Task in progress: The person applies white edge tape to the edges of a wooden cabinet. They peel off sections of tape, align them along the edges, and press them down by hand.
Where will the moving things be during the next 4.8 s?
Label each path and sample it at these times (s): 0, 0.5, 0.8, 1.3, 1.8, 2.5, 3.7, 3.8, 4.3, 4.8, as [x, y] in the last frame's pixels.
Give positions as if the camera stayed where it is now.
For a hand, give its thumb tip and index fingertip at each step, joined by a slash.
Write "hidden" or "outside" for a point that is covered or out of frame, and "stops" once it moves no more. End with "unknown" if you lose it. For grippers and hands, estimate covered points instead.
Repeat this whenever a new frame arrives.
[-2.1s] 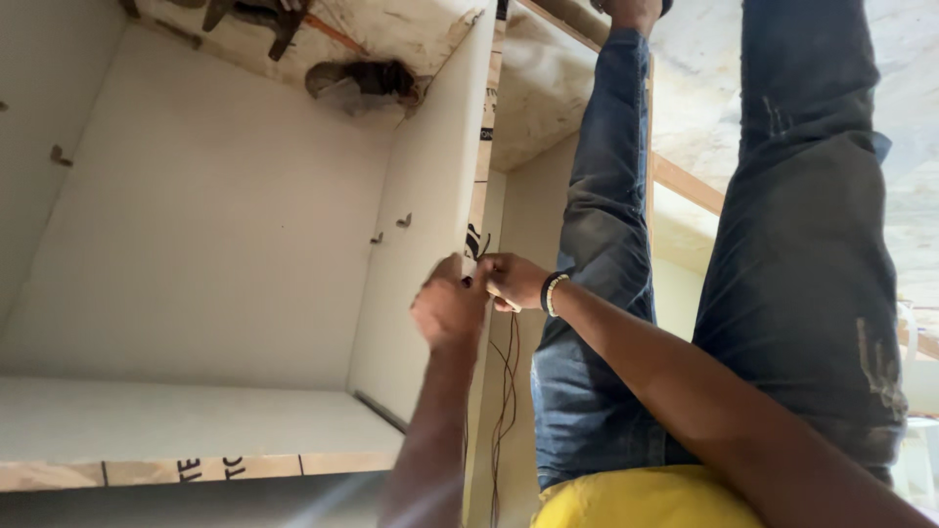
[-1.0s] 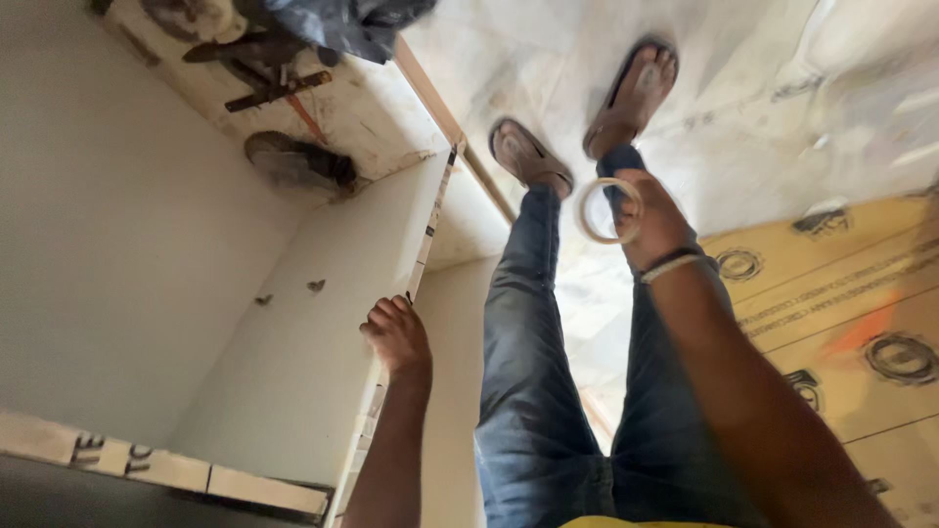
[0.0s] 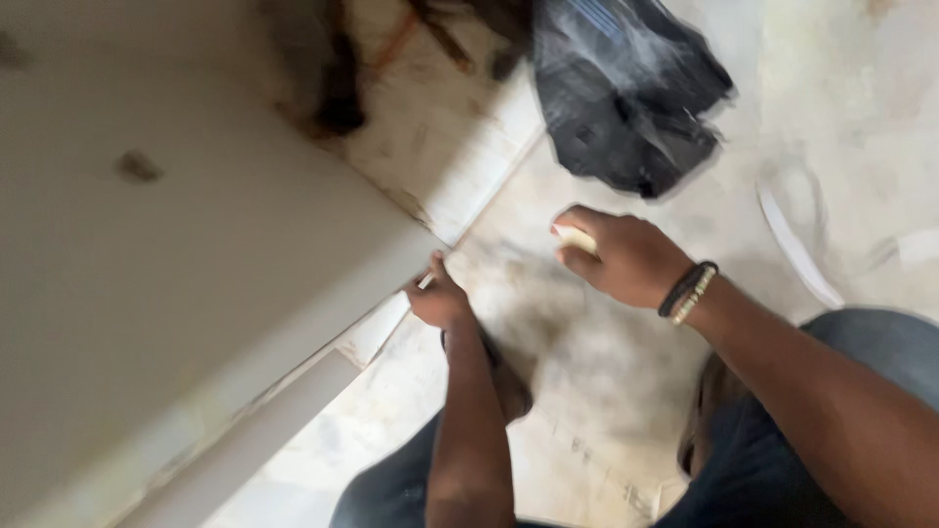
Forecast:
roll of masking tape: [577, 239] [489, 276] [511, 258] [506, 270] [445, 287] [261, 252] [348, 253] [352, 240] [336, 272] [388, 327]
left hand: [435, 255]/[425, 271] [433, 249]/[423, 264] [439, 230]/[413, 244] [513, 282]/[488, 261] [404, 359]/[401, 359] [251, 331]/[260, 316] [260, 332]/[260, 377] [265, 323]/[250, 363] [300, 388]/[287, 363] [354, 341]/[355, 344]
right hand: [557, 253]/[554, 225] [488, 296]/[471, 279] [501, 277]/[474, 244] [528, 296]/[481, 234] [478, 328]/[398, 273] [286, 280]/[271, 269] [279, 248]/[300, 259] [291, 240]/[305, 242] [362, 288]/[270, 256] [420, 321]/[331, 311]

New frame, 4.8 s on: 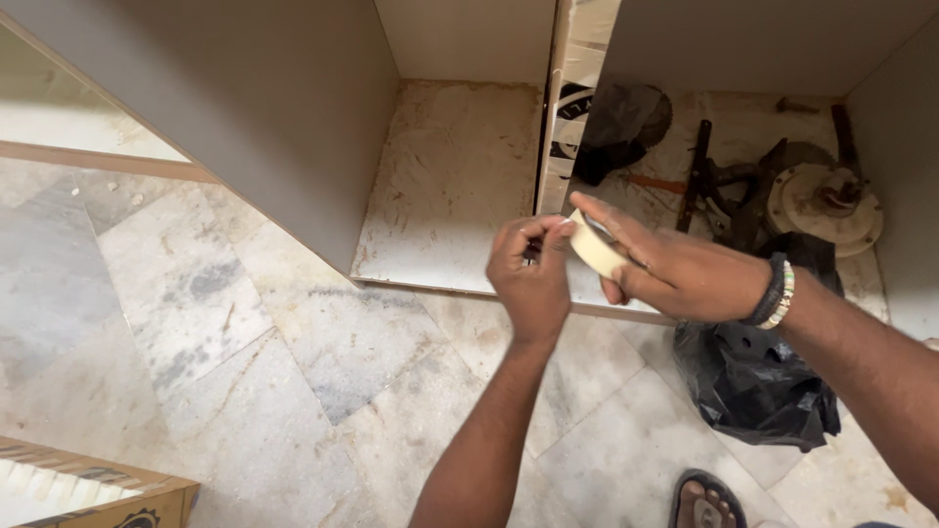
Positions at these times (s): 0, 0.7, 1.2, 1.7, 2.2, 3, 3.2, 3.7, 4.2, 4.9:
roll of masking tape: [597, 246] [603, 172] [597, 172] [591, 243] [569, 261] [604, 278] [595, 299] [583, 285] [612, 270] [589, 198]
left hand: [565, 222]/[561, 225] [528, 173]/[534, 169] [552, 217]/[523, 213] [562, 196]/[536, 211] [544, 249]/[528, 222] [558, 249]/[532, 240] [590, 305]/[560, 284] [576, 288]/[563, 273] [525, 260]/[533, 263] [534, 205]/[524, 185]
right hand: [619, 271]/[583, 192] [559, 208]/[564, 194] [561, 204]/[566, 201] [566, 194]/[551, 209] [560, 271]/[564, 203] [601, 305]/[574, 236] [599, 326]/[568, 249] [579, 320]/[566, 232] [598, 282]/[576, 250] [555, 232]/[559, 220]

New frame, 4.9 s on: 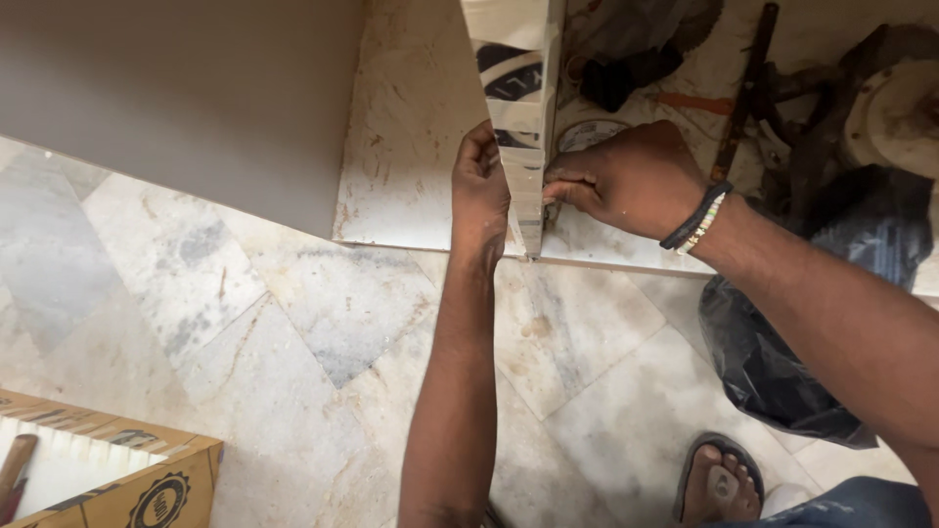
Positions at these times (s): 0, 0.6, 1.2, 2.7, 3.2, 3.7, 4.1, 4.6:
roll of masking tape: [591, 148] [582, 138] [576, 134] [596, 271] [577, 265] [598, 187] [586, 169] [575, 168]
left hand: [522, 154]/[509, 128] [524, 210]/[502, 195] [526, 209]/[499, 194] [583, 281]/[573, 261] [556, 253]/[556, 251] [479, 191]/[482, 182] [504, 201]/[505, 200] [528, 226]/[516, 218]
right hand: [545, 198]/[552, 178] [539, 196]/[554, 185] [548, 185]/[545, 177] [591, 306]/[555, 223] [583, 297]/[558, 224] [553, 230]/[557, 218] [548, 217]/[545, 209] [551, 218]/[553, 211]

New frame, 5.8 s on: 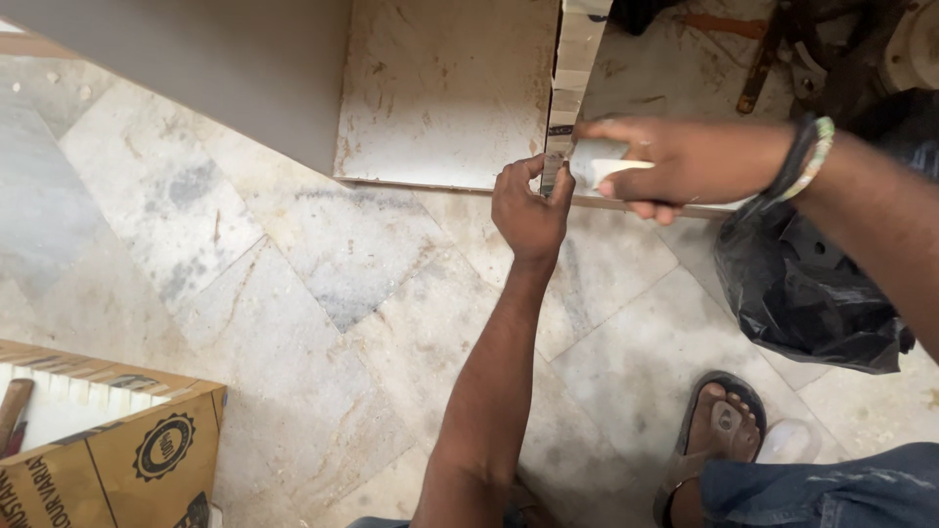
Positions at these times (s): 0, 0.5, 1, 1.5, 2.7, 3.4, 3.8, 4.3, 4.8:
roll of masking tape: [610, 166] [614, 222] [621, 163] [603, 130] [598, 172] [610, 231] [634, 169] [586, 149] [578, 150]
left hand: [565, 169]/[545, 163] [627, 226]/[609, 213] [536, 187]/[533, 187] [525, 161]/[516, 160] [561, 154]/[535, 148] [605, 231]/[601, 229] [554, 208]/[547, 209] [526, 179]/[525, 170] [547, 192]/[542, 188]
right hand: [596, 193]/[581, 129] [628, 251]/[599, 181] [596, 191]/[584, 167] [576, 168]/[574, 167] [594, 151]/[580, 169] [613, 254]/[599, 209] [596, 202]/[589, 183] [554, 180]/[554, 179] [561, 187]/[553, 183]

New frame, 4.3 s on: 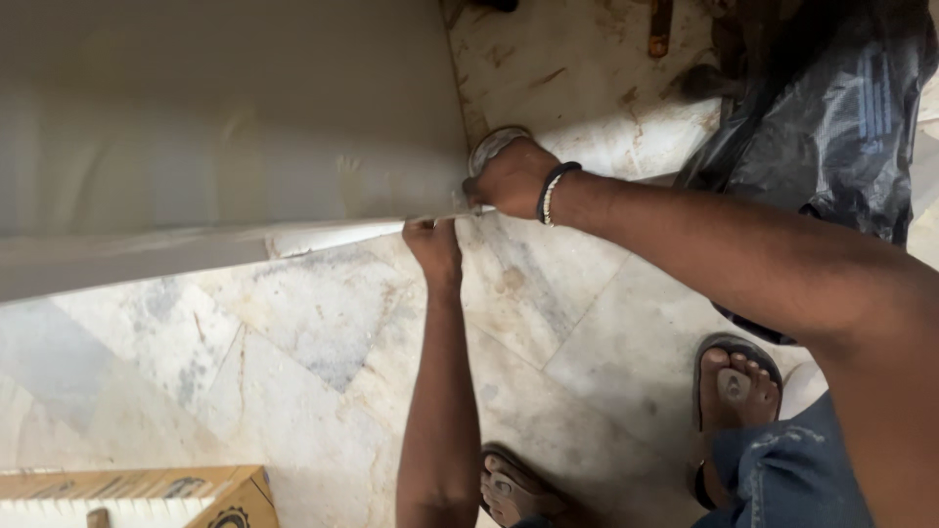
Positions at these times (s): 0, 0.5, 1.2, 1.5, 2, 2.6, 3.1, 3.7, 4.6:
roll of masking tape: [499, 153] [491, 156] [522, 200] [516, 216] [518, 167] [516, 204] [508, 174] [557, 83] hidden
left hand: [450, 203]/[446, 195] [470, 218]/[465, 213] [494, 215]/[462, 217] [507, 229]/[500, 230] [449, 221]/[448, 220] [493, 224]/[464, 211] [490, 202]/[466, 203] [489, 193]/[458, 194] unknown
right hand: [476, 198]/[479, 193] [484, 205]/[478, 200] [538, 224]/[503, 162] [535, 243]/[493, 200] [496, 210]/[504, 202] [507, 196]/[506, 179] [495, 136]/[496, 139] [535, 87]/[524, 88] unknown

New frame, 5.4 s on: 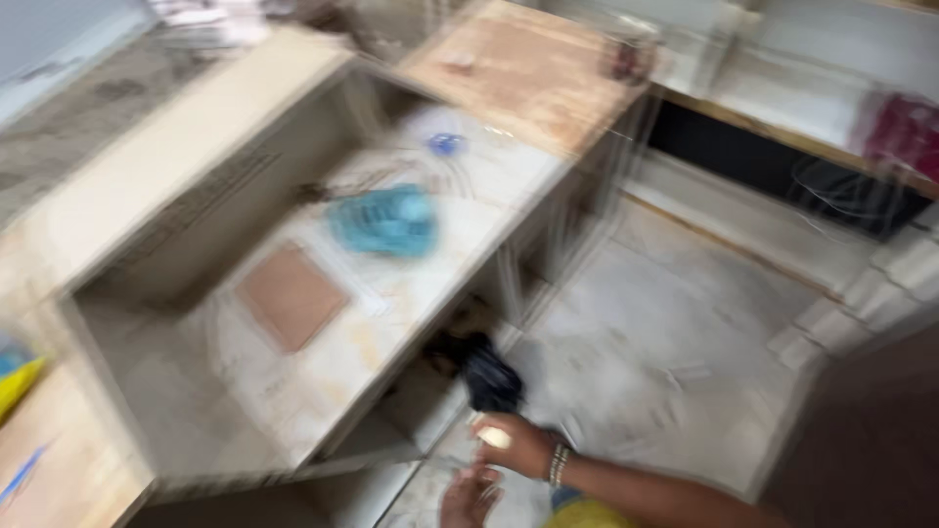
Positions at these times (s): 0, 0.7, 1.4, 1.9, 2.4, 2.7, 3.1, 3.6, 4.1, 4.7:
roll of masking tape: [493, 434] [533, 434] [710, 310] [760, 204] [793, 141] [812, 124] [755, 146] [680, 215] [586, 443] outside
left hand: [467, 459]/[487, 453] [491, 451]/[498, 451] [655, 313]/[665, 328] [722, 231]/[712, 241] [780, 146]/[755, 160] [804, 126]/[781, 149] [735, 143]/[728, 159] [674, 202]/[691, 215] [597, 430]/[596, 426] outside
right hand: [482, 453]/[477, 436] [521, 450]/[516, 435] [700, 302]/[694, 302] [763, 196]/[750, 201] [818, 100]/[777, 123] [844, 77]/[792, 110] [776, 135]/[756, 136] [666, 197]/[650, 206] [520, 366]/[508, 363] [303, 457]/[292, 445]

